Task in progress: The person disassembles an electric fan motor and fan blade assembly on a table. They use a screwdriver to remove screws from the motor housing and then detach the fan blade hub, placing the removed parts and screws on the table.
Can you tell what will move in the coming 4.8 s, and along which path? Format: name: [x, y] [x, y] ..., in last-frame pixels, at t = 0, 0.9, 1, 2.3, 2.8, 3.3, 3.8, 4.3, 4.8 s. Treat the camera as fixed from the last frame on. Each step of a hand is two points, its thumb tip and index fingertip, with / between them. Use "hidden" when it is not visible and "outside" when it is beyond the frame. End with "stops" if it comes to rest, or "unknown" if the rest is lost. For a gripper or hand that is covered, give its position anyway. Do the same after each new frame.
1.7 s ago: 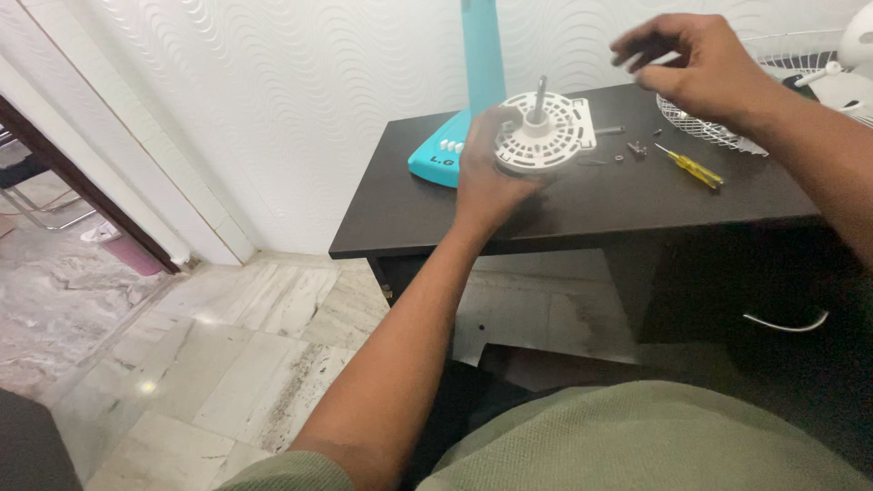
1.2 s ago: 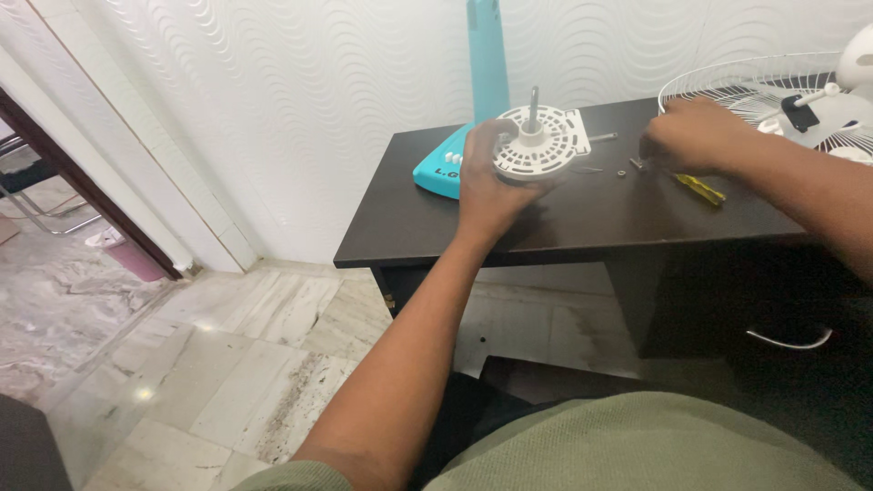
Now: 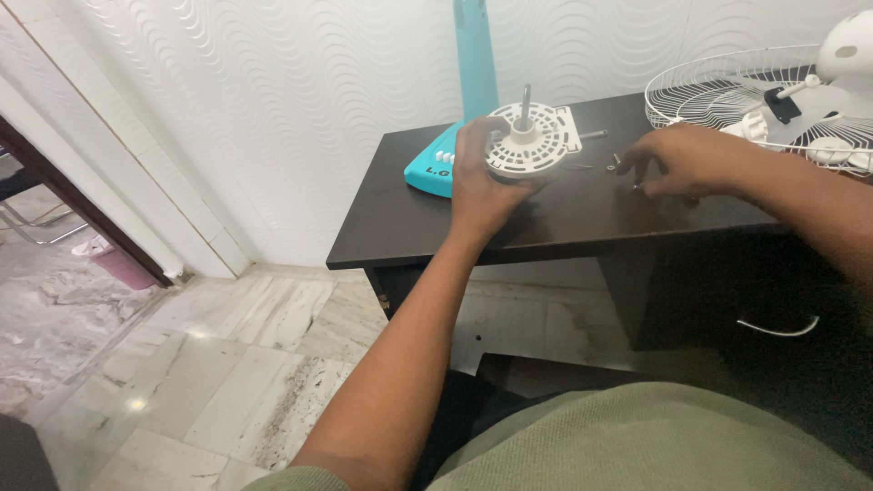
yellow-handled screwdriver: [679, 181] [679, 181] [679, 181] [679, 181] [679, 181] [679, 181] [679, 181] [661, 162] [650, 150]
small metal screw: [637, 187] [615, 116] [595, 103] [538, 164] [543, 164] [534, 163] [535, 164] hidden hidden
right hand: [648, 193]/[625, 173] [624, 127]/[620, 115] [604, 115]/[600, 101] [546, 161]/[545, 153] [550, 162]/[550, 152] [543, 163]/[541, 155] [543, 167]/[539, 148] [602, 137]/[608, 134] [664, 154]/[661, 139]

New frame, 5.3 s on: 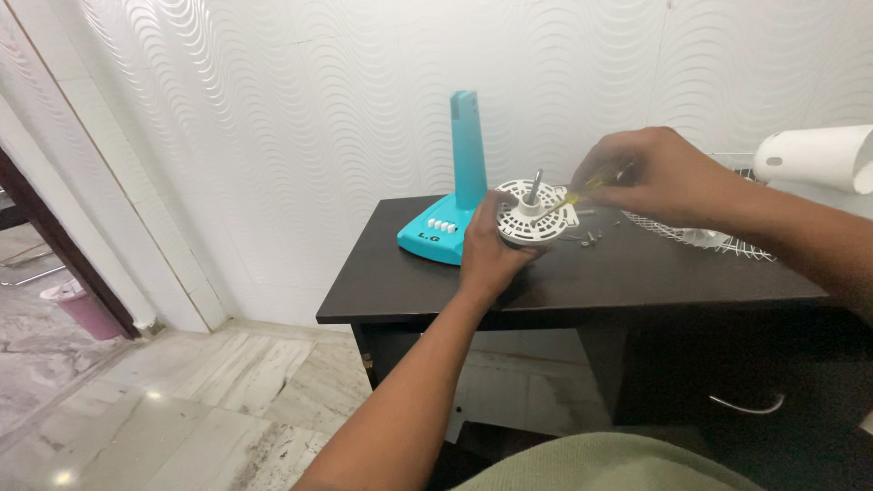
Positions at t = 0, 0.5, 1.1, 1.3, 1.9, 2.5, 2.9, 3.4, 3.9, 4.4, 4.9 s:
yellow-handled screwdriver: [578, 195] [567, 178] [562, 182] [561, 182] [558, 182] [564, 182] [554, 193] [551, 194] [555, 195] [556, 195] [566, 187]
right hand: [583, 200]/[586, 188] [589, 172]/[575, 163] [589, 181]/[568, 170] [584, 180]/[566, 169] [581, 185]/[564, 167] [573, 196]/[576, 169] [563, 189]/[590, 177] [569, 185]/[580, 170] [570, 187]/[582, 169] [564, 190]/[576, 168] [578, 199]/[583, 171]

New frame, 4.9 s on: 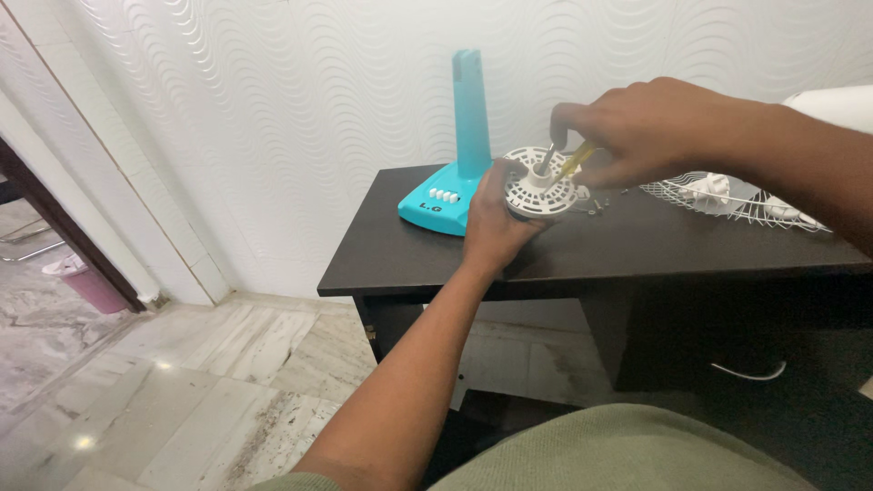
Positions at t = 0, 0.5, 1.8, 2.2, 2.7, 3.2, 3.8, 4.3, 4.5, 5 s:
fan motor with white vented cover: [540, 184] [539, 183] [544, 188] [545, 191] [547, 191] [553, 197] [559, 214] stops
yellow-handled screwdriver: [576, 160] [574, 161] [581, 183] [583, 183] [585, 188] [576, 193] [593, 232] [601, 233] [617, 235] [603, 237]
left hand: [560, 215]/[520, 173] [558, 214]/[521, 171] [560, 218]/[526, 170] [560, 222]/[528, 174] [561, 223]/[532, 176] [562, 227]/[542, 181] [567, 234]/[558, 192] stops
right hand: [587, 173]/[593, 143] [591, 174]/[583, 139] [595, 192]/[590, 163] [593, 193]/[597, 167] [592, 204]/[605, 180] [586, 206]/[609, 187] [605, 238]/[613, 225] [601, 232]/[607, 241] [610, 245]/[618, 237] [612, 243]/[611, 233]

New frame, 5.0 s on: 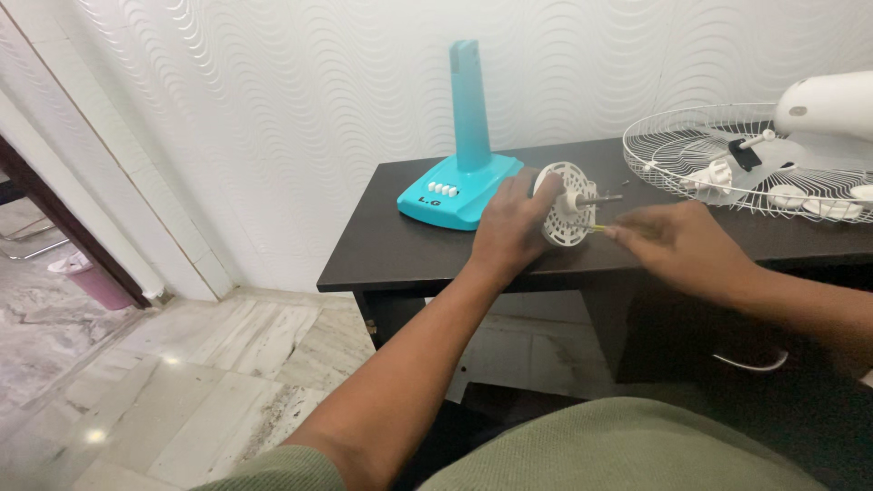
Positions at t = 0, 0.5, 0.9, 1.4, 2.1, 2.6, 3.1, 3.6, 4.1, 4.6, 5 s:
fan motor with white vented cover: [561, 206] [561, 206] [558, 208] [557, 199] [525, 174] [522, 174] [528, 173] [531, 176] [536, 179] [547, 166] [536, 162]
yellow-handled screwdriver: [602, 229] [613, 230] [603, 230] [622, 225] hidden hidden hidden hidden hidden hidden hidden
left hand: [566, 227]/[558, 184] [568, 227]/[556, 190] [562, 224]/[560, 185] [558, 221]/[546, 181] [542, 203]/[498, 164] [546, 199]/[482, 148] [549, 203]/[513, 165] [551, 203]/[509, 164] [554, 214]/[514, 174] [559, 201]/[523, 157] [558, 194]/[517, 152]
right hand: [611, 235]/[610, 225] [616, 239]/[620, 226] [611, 244]/[606, 230] [621, 231]/[620, 227] [655, 207]/[660, 203] [612, 198]/[608, 184] [621, 198]/[620, 201] [618, 200]/[608, 191] [620, 204]/[608, 201] [627, 202]/[614, 201] [625, 207]/[617, 203]

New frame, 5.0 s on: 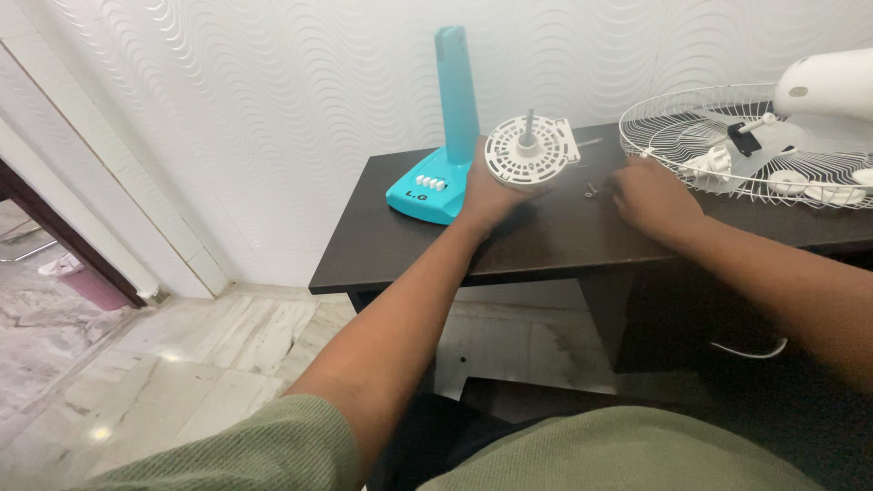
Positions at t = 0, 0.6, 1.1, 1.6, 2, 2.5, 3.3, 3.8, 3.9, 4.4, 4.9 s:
fan motor with white vented cover: [529, 151] [527, 151] [540, 164] [545, 169] [547, 172] [548, 174] [548, 173] [550, 164] [545, 163] [548, 166] [548, 170]
yellow-handled screwdriver: hidden hidden [666, 204] [666, 204] [666, 204] [666, 204] [666, 204] [666, 204] [666, 204] [671, 191] [604, 134]
small metal screw: hidden [601, 191] [599, 107] [540, 135] [536, 153] [529, 158] [532, 157] hidden hidden hidden hidden
left hand: [551, 184]/[510, 142] [550, 184]/[508, 145] [555, 194]/[519, 149] [558, 199]/[522, 153] [559, 200]/[524, 151] [557, 201]/[523, 150] [559, 194]/[524, 149] [559, 193]/[523, 153] stops
right hand: [620, 195]/[612, 192] [610, 194]/[612, 184] [608, 108]/[612, 89] [555, 144]/[545, 132] [555, 157]/[541, 147] [545, 159]/[532, 150] [549, 162]/[543, 150] [597, 83]/[595, 86] [641, 96]/[642, 100] [660, 200]/[673, 180] [599, 147]/[595, 131]

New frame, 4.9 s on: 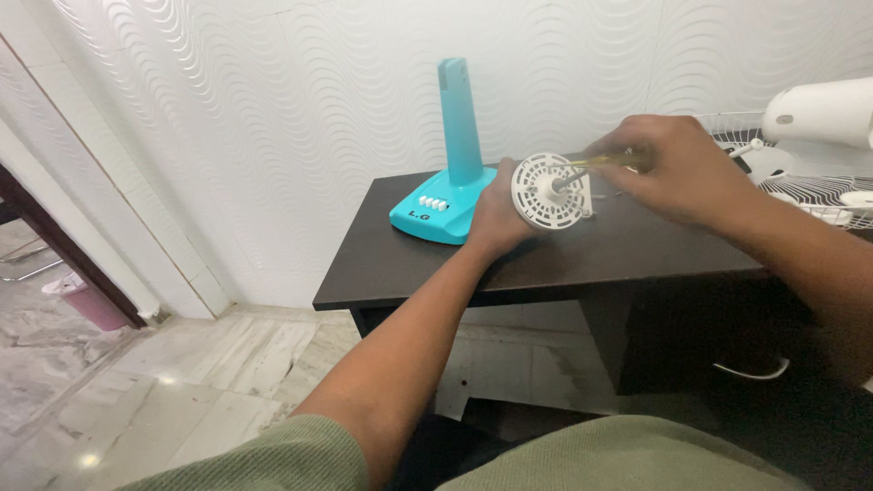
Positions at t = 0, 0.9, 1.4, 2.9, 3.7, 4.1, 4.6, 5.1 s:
yellow-handled screwdriver: [603, 161] [564, 185] [576, 184] [571, 184] [572, 183] [575, 185] [572, 185] [563, 192]
left hand: [559, 214]/[524, 179] [562, 224]/[527, 180] [565, 222]/[531, 174] [564, 224]/[534, 172] [565, 224]/[535, 175] [565, 222]/[536, 172] [565, 223]/[532, 176] [566, 225]/[540, 171]
right hand: [598, 172]/[594, 156] [572, 181]/[590, 183] [573, 193]/[582, 169] [568, 193]/[595, 169] [575, 192]/[589, 168] [571, 195]/[592, 172] [570, 192]/[595, 173] [569, 194]/[601, 190]

